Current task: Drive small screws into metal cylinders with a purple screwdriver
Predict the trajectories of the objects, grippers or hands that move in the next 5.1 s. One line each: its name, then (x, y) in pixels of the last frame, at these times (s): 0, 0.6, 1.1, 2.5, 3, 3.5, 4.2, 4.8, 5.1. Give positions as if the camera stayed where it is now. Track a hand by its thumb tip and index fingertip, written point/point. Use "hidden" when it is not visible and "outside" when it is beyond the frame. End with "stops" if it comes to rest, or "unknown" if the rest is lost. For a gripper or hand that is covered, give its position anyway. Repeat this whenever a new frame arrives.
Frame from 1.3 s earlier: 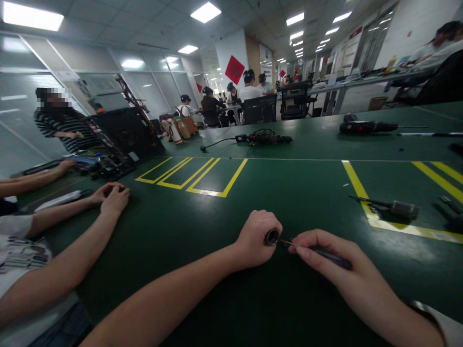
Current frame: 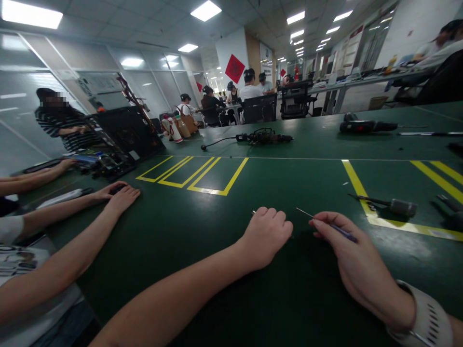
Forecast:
purple screwdriver: (328, 224) (323, 228) (318, 232) (311, 254) (375, 271) (393, 297) (427, 280) (410, 296) (418, 274)
metal cylinder with shaft: (269, 226) (269, 222) (270, 238) (364, 291) (364, 291) (364, 291) (443, 295) (434, 297) (460, 292)
metal cylinder with shaft: (396, 206) (396, 206) (396, 206) (396, 206) (396, 206) (396, 206) (396, 206) (377, 210) (330, 236)
left hand: (281, 231)/(283, 233) (282, 225)/(279, 223) (282, 279)/(277, 242) (262, 203)/(267, 208) (331, 213)/(325, 211) (325, 283)/(326, 284) (405, 249)/(405, 247) (392, 226)/(390, 222) (350, 254)/(350, 251)
right hand: (313, 219)/(313, 218) (306, 224)/(302, 221) (303, 233)/(296, 228) (311, 279)/(291, 250) (384, 307)/(353, 264) (383, 315)/(357, 266) (401, 293)/(389, 268) (421, 307)/(378, 294) (434, 291)/(389, 272)

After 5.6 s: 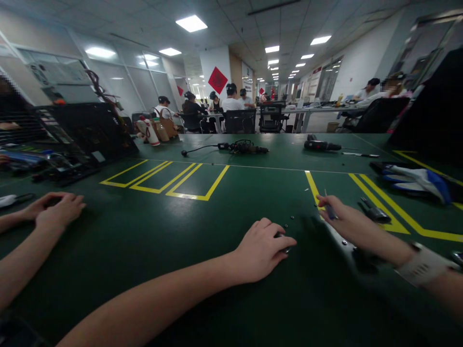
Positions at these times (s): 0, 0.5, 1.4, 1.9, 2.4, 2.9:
purple screwdriver: (328, 205) (281, 261) (323, 258) (344, 273) (349, 258) (339, 264)
metal cylinder with shaft: (275, 241) (250, 223) (272, 247) (273, 251) stops
left hand: (286, 257)/(298, 245) (257, 232)/(255, 214) (274, 255)/(271, 234) (275, 260)/(273, 237) stops
right hand: (321, 212)/(316, 207) (282, 275)/(271, 268) (311, 254)/(308, 270) (333, 272)/(320, 277) (329, 249)/(330, 271) (323, 253)/(327, 282)

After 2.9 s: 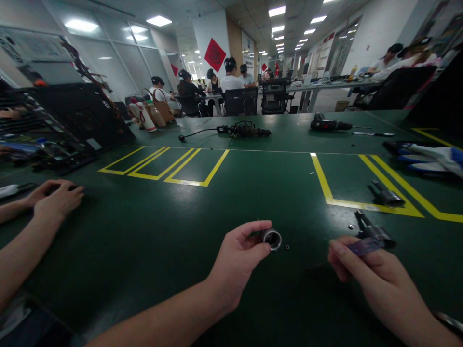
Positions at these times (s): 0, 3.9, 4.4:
purple screwdriver: (347, 252) (355, 291) (330, 246)
metal cylinder with shaft: (271, 239) (278, 255) (273, 240)
left hand: (274, 246)/(272, 224) (278, 249)/(287, 243) (271, 245)/(275, 225)
right hand: (329, 241)/(332, 269) (356, 313)/(335, 307) (319, 238)/(310, 247)

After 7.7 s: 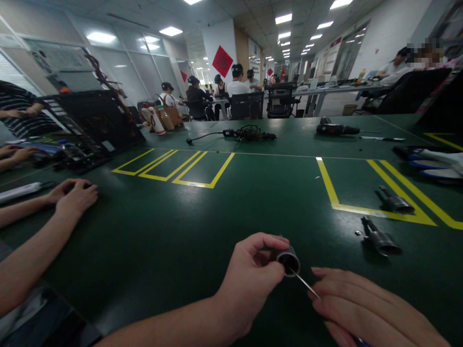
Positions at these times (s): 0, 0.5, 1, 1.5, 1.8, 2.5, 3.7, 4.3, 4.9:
purple screwdriver: hidden hidden hidden (320, 256) (336, 278) (361, 267) hidden (364, 269) (328, 212)
metal cylinder with shaft: (287, 259) (285, 262) (275, 250) (266, 239) (268, 241) (277, 250) (280, 256) (270, 206) (271, 199)
left hand: (290, 271)/(291, 252) (285, 268)/(286, 257) (280, 251)/(278, 245) (268, 239)/(266, 230) (271, 243)/(270, 229) (283, 254)/(280, 234) (285, 258)/(282, 250) (279, 220)/(273, 202) (291, 204)/(280, 202)

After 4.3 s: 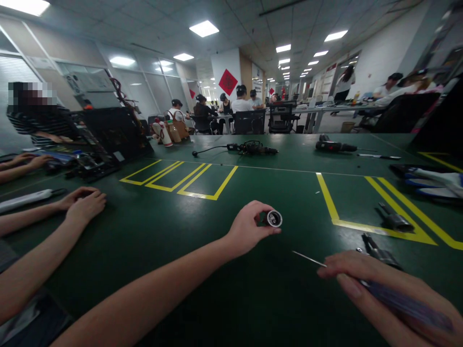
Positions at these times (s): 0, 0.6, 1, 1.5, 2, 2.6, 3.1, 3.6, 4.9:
purple screwdriver: (358, 280) (325, 226) (310, 239) (311, 235) (313, 238) stops
left hand: (281, 233)/(276, 215) (292, 218)/(282, 215) (286, 215)/(277, 219) (288, 218)/(279, 222) (286, 217)/(279, 222) (286, 219)/(280, 224) (288, 219)/(279, 224) (290, 221)/(280, 225) (289, 223)/(281, 225)
right hand: (337, 282)/(323, 272) (321, 211)/(307, 218) (303, 238)/(294, 236) (302, 228)/(294, 230) (301, 231)/(293, 233) (301, 231)/(295, 234) (307, 226)/(301, 229) (307, 226)/(300, 229) (305, 228)/(299, 233)

